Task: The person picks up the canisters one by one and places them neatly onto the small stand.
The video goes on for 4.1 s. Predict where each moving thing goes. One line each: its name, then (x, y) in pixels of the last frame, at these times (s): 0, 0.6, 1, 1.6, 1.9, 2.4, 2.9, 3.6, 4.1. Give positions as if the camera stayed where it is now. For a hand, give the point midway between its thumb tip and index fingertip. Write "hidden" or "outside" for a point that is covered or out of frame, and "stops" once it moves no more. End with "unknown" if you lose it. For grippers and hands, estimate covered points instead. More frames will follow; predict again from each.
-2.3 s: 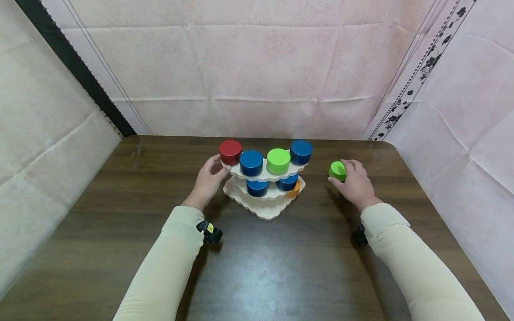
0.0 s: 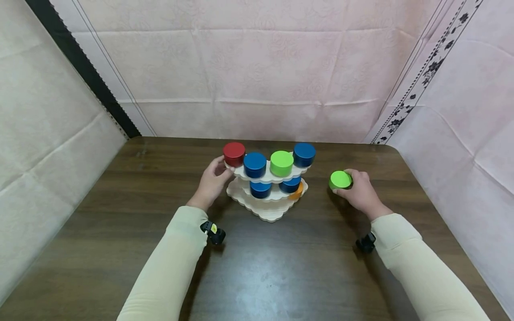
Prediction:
green round canister: (340, 181) (328, 190) (318, 199) (304, 205) (298, 207) (289, 210) (283, 208) (276, 206) (275, 207)
right hand: (339, 181) (326, 191) (317, 199) (302, 206) (296, 208) (287, 210) (283, 208) (282, 206) (286, 206)

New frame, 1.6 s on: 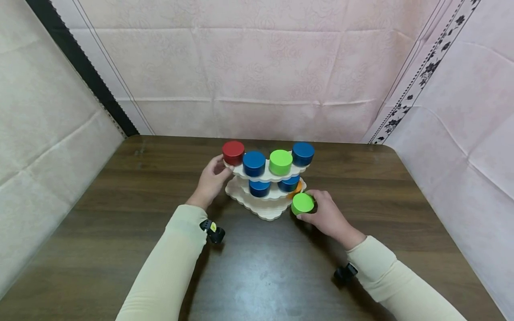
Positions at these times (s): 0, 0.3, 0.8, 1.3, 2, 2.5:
green round canister: (303, 204) (296, 206) (287, 209) (282, 207) (275, 205) (274, 206)
right hand: (301, 205) (295, 207) (285, 209) (281, 207) (280, 205) (285, 204)

